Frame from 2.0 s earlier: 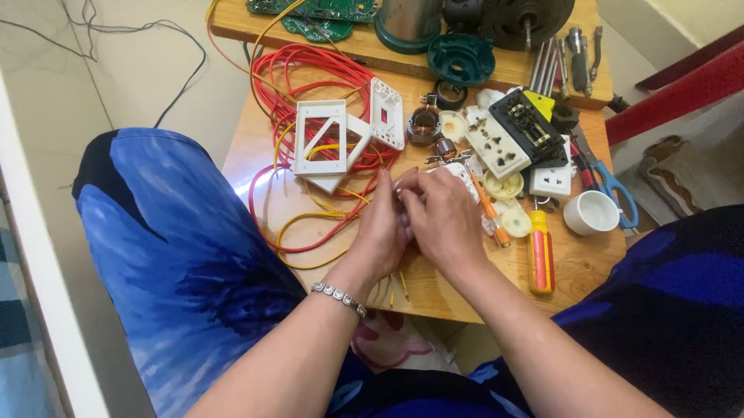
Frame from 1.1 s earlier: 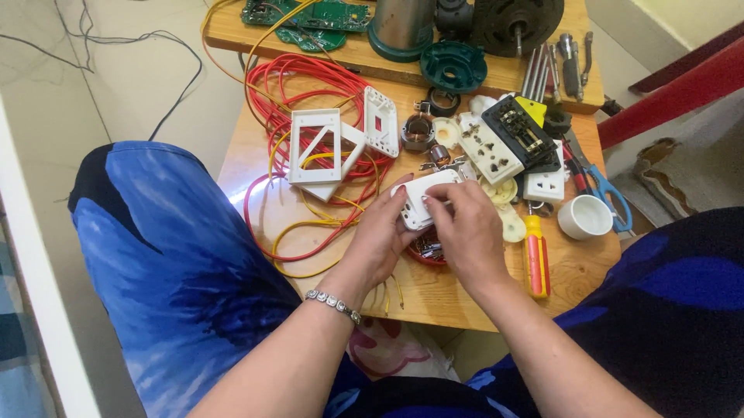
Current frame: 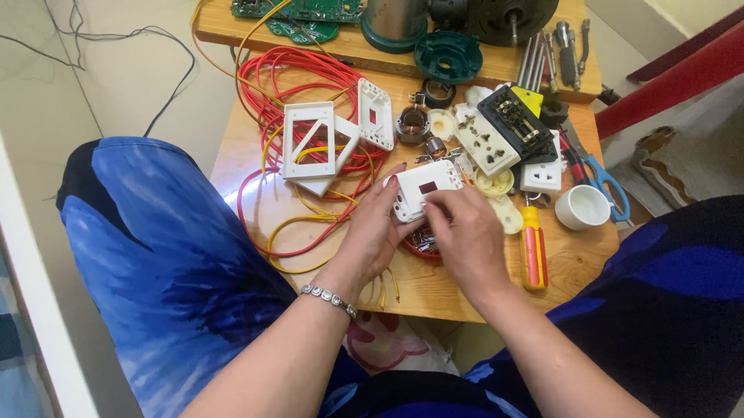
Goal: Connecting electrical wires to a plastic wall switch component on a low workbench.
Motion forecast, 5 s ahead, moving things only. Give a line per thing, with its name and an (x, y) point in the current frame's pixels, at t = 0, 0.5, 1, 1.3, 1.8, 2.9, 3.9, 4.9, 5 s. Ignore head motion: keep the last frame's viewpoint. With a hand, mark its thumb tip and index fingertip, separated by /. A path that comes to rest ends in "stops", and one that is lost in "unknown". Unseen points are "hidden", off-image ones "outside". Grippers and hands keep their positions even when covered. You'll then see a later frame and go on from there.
left hand: (393, 175)/(402, 164) (392, 174)/(400, 164) (396, 177)/(404, 165) (396, 175)/(406, 165) (392, 177)/(401, 167) (392, 175)/(400, 164) (394, 174)/(403, 163) (410, 189)/(394, 169) (411, 189)/(394, 168)
right hand: (428, 209)/(427, 200) (414, 196)/(411, 189) (411, 194)/(409, 188) (458, 199)/(456, 195) (463, 205)/(463, 202) (446, 214)/(444, 208) (438, 215)/(436, 211) (429, 217)/(428, 211) (443, 210)/(442, 204)

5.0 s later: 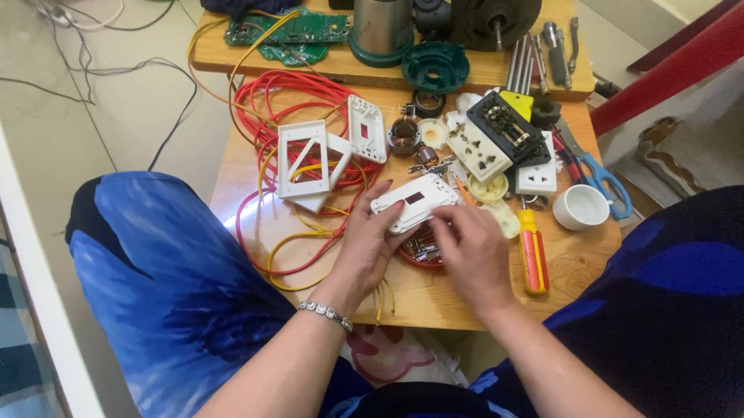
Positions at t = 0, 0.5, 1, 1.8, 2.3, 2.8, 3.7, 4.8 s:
right hand: (433, 221)/(431, 215) (449, 219)/(449, 215) (453, 215)/(451, 208) (442, 223)/(438, 217) (422, 234)/(417, 229) (419, 236)/(412, 230) (437, 224)/(433, 218) (447, 216)/(445, 208)

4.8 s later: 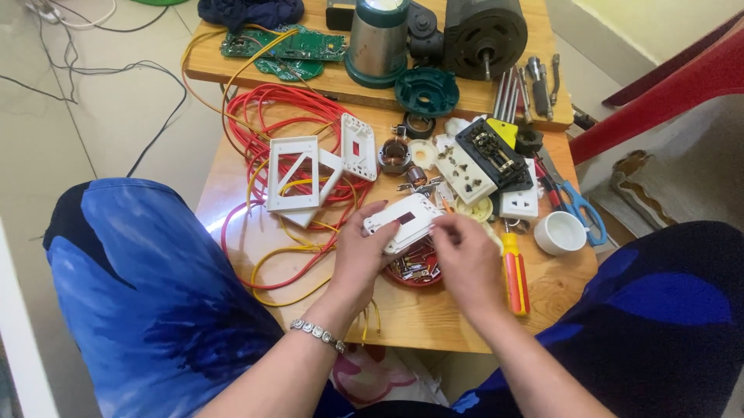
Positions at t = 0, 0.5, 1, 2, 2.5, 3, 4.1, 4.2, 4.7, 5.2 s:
white plastic switch plate: (405, 222) (405, 222) (404, 223) (403, 223) (403, 224) (408, 224) (393, 213) stops
left hand: (395, 223)/(380, 204) (395, 223)/(379, 205) (393, 223)/(379, 204) (395, 225)/(380, 206) (394, 224)/(380, 205) (375, 198)/(381, 201) (393, 217)/(398, 218) stops
right hand: (434, 234)/(432, 226) (434, 226)/(434, 221) (432, 229)/(431, 224) (434, 234)/(434, 228) (442, 231)/(442, 227) (444, 229)/(442, 219) (439, 223)/(434, 220) (426, 235)/(425, 229) (415, 240)/(414, 230) (430, 228)/(430, 222)

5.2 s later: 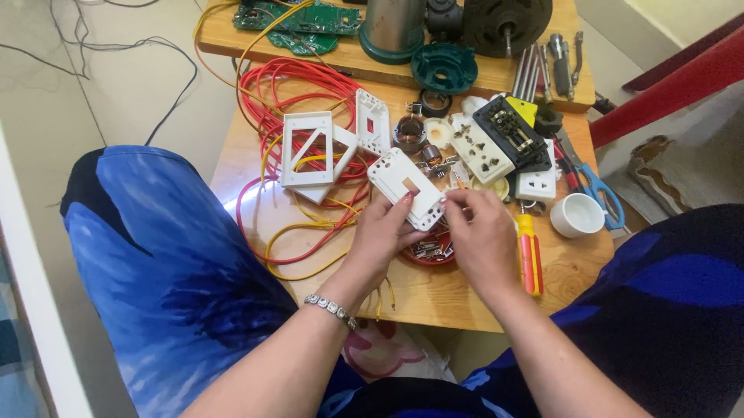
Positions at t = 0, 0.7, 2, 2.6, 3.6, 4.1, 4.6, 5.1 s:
white plastic switch plate: (407, 188) (407, 189) (423, 204) (423, 207) (420, 200) (413, 193) (412, 194) (407, 193)
small white wipe: hidden hidden hidden hidden (447, 186) (459, 205) (453, 199) (445, 196)
left hand: (406, 195)/(411, 195) (408, 195)/(411, 193) (412, 201)/(417, 196) (413, 204)/(419, 201) (410, 202)/(416, 200) (410, 195)/(412, 191) (424, 209)/(414, 197) (421, 207)/(411, 195)
right hand: (447, 206)/(447, 200) (446, 207)/(447, 203) (454, 192)/(444, 186) (452, 197)/(442, 188) (451, 194)/(444, 184) (471, 210)/(468, 200) (458, 207)/(455, 195) (447, 207)/(448, 195)

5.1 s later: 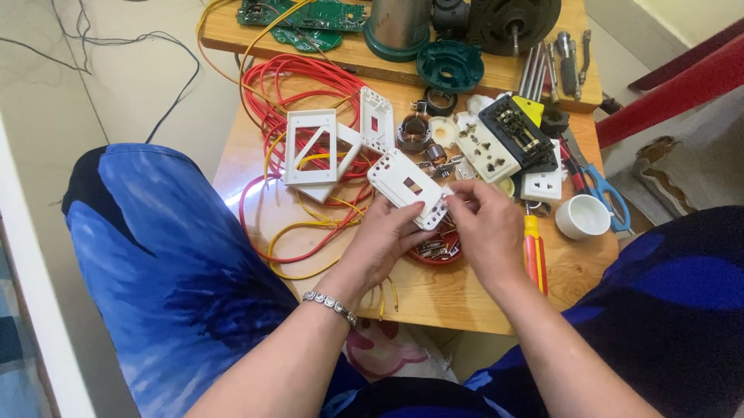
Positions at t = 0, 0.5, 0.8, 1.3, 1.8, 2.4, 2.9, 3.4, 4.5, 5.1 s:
small white wipe: (446, 193) (447, 191) (441, 195) (442, 188) (442, 189) (435, 209) (437, 205) (435, 210) (440, 210) (447, 201)
right hand: (448, 203)/(450, 192) (451, 199)/(452, 195) (450, 200)/(444, 196) (450, 198)/(449, 192) (448, 198)/(449, 195) (440, 213)/(440, 210) (437, 211)/(439, 211) (442, 212)/(443, 212) (440, 220)/(441, 217) (454, 208)/(449, 201)

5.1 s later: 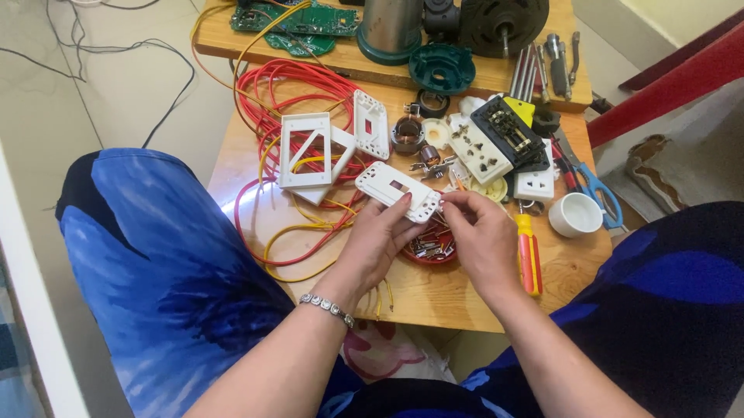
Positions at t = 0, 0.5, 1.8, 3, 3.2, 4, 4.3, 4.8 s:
small white wipe: (441, 203) (415, 218) (441, 202) (453, 194) (442, 200) (448, 197) (437, 208) (445, 200)
right hand: (448, 210)/(443, 203) (424, 222)/(418, 214) (446, 209)/(446, 203) (463, 200)/(461, 188) (449, 207)/(444, 201) (452, 204)/(450, 198) (443, 216)/(441, 208) (453, 208)/(448, 203)

